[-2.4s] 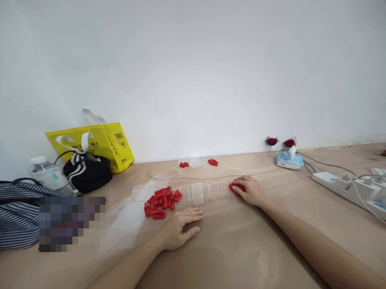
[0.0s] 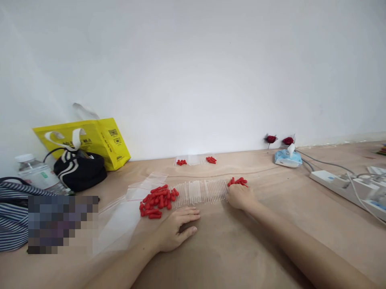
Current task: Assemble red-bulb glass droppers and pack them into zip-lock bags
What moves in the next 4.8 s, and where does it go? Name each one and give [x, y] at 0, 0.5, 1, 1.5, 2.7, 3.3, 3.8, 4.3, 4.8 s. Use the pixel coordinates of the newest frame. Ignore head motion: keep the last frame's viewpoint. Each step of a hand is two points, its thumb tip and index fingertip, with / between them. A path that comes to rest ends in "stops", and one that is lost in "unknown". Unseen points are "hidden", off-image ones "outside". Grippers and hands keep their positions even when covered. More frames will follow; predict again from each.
red rubber bulb: hidden hidden hidden [215, 198] [213, 204] [213, 206] stops
clear glass dropper tube: hidden [205, 188] [195, 195] [199, 204] [202, 206] stops
left hand: [197, 229]/[205, 219] [199, 200]/[203, 200] [193, 193]/[194, 193] [194, 206]/[200, 206] [197, 208]/[205, 206] [198, 209]/[203, 206] [199, 207]/[204, 206] [199, 208]/[204, 211] [198, 208]/[203, 209]
right hand: [232, 195]/[231, 197] [214, 199]/[214, 204] [208, 194]/[206, 199] [213, 201]/[215, 198] [209, 207]/[206, 207] [209, 210]/[207, 208] [211, 208]/[207, 206] [208, 211]/[205, 211] [206, 210]/[205, 208]

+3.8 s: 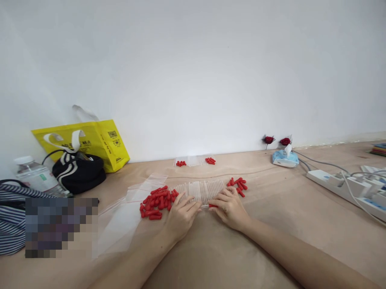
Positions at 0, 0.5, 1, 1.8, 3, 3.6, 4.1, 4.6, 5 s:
red rubber bulb: [212, 206] [212, 208] [211, 207] [209, 207] [226, 174] [223, 179] stops
clear glass dropper tube: [204, 206] [204, 208] [202, 207] [202, 207] [225, 185] [226, 191] stops
red rubber bulb: hidden hidden hidden hidden hidden [229, 182] [227, 184] [195, 204] [195, 202]
left hand: [199, 207]/[204, 206] [200, 208]/[204, 211] [198, 208]/[203, 209] [198, 209]/[203, 212] [195, 210]/[199, 209] [196, 211]/[200, 212] [198, 210]/[202, 204] [196, 198]/[197, 202] [197, 205]/[198, 205]
right hand: [211, 208]/[207, 206] [208, 211]/[205, 211] [206, 210]/[205, 208] [206, 211]/[203, 211] [225, 176]/[223, 174] [228, 185]/[231, 186] [226, 188]/[227, 190] unknown

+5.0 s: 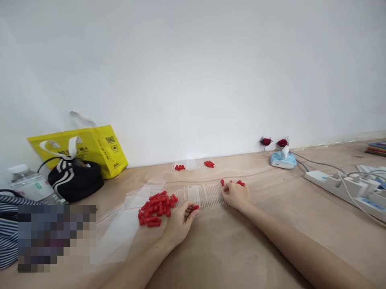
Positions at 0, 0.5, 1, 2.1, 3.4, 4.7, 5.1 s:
red rubber bulb: [194, 207] [196, 210] [195, 208] [196, 215] [196, 215] [224, 182] [222, 182]
clear glass dropper tube: hidden [221, 192] [207, 206] [206, 214] [208, 213] [224, 196] [226, 196]
left hand: [197, 210]/[197, 211] [197, 210]/[201, 210] [196, 210]/[200, 208] [199, 215]/[201, 218] [199, 217]/[201, 208] [196, 216]/[199, 216] [196, 217]/[199, 217]
right hand: [225, 191]/[225, 193] [224, 192]/[227, 195] [216, 206]/[214, 208] [217, 214]/[213, 220] [215, 210]/[216, 212] [225, 189]/[227, 192] [225, 191]/[227, 194]

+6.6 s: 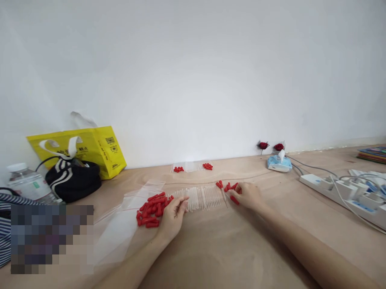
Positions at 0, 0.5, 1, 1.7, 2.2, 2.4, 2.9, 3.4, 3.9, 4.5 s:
clear glass dropper tube: [186, 199] [195, 207] [197, 209] [199, 210] [201, 212] [201, 214] stops
red rubber bulb: hidden [228, 188] [209, 203] [208, 210] [207, 214] [207, 215] [207, 215] [212, 213] stops
left hand: [187, 202]/[190, 199] [193, 210]/[200, 208] [194, 211]/[200, 210] [196, 213]/[201, 211] [196, 215]/[203, 211] [196, 216]/[204, 213] [197, 215]/[204, 213] [194, 215]/[198, 216] [195, 216]/[198, 220] [195, 216]/[199, 219]
right hand: [231, 190]/[235, 194] [229, 190]/[230, 192] [209, 208]/[215, 205] [205, 212]/[201, 213] [206, 215]/[202, 216] [206, 216]/[202, 217] [204, 216]/[201, 216] [208, 217]/[207, 216] stops

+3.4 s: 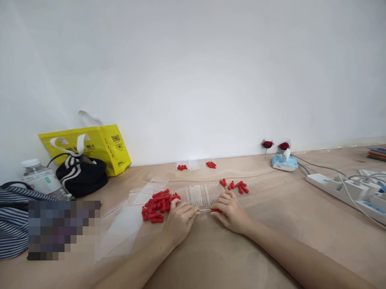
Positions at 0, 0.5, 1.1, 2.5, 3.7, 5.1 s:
clear glass dropper tube: [204, 210] [204, 213] [205, 213] [226, 190] [232, 193] [232, 193]
red rubber bulb: [215, 210] [215, 213] [215, 213] [224, 177] [230, 182] [230, 182]
red rubber bulb: hidden hidden hidden hidden [234, 182] [222, 218]
left hand: [197, 211]/[202, 213] [198, 213]/[202, 217] [199, 213]/[203, 216] [200, 213]/[203, 215] [199, 212]/[202, 212] [206, 190]/[202, 187]
right hand: [212, 214]/[210, 213] [211, 216]/[209, 216] [210, 215]/[209, 214] [222, 178]/[222, 176] [233, 180]/[232, 181] [227, 223]/[225, 221]

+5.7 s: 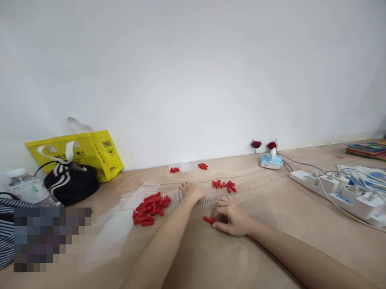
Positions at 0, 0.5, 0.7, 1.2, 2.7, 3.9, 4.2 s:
red rubber bulb: [209, 220] [209, 223] [208, 225] [206, 213] [206, 218] [213, 175] [217, 175]
clear glass dropper tube: hidden hidden [192, 204] [193, 215] [197, 219] [215, 190] [220, 190]
right hand: [213, 228]/[214, 222] [214, 229]/[213, 221] [209, 232]/[207, 224] [204, 216]/[199, 213] [201, 222]/[201, 223] [212, 182]/[211, 179] [217, 179]/[219, 175]

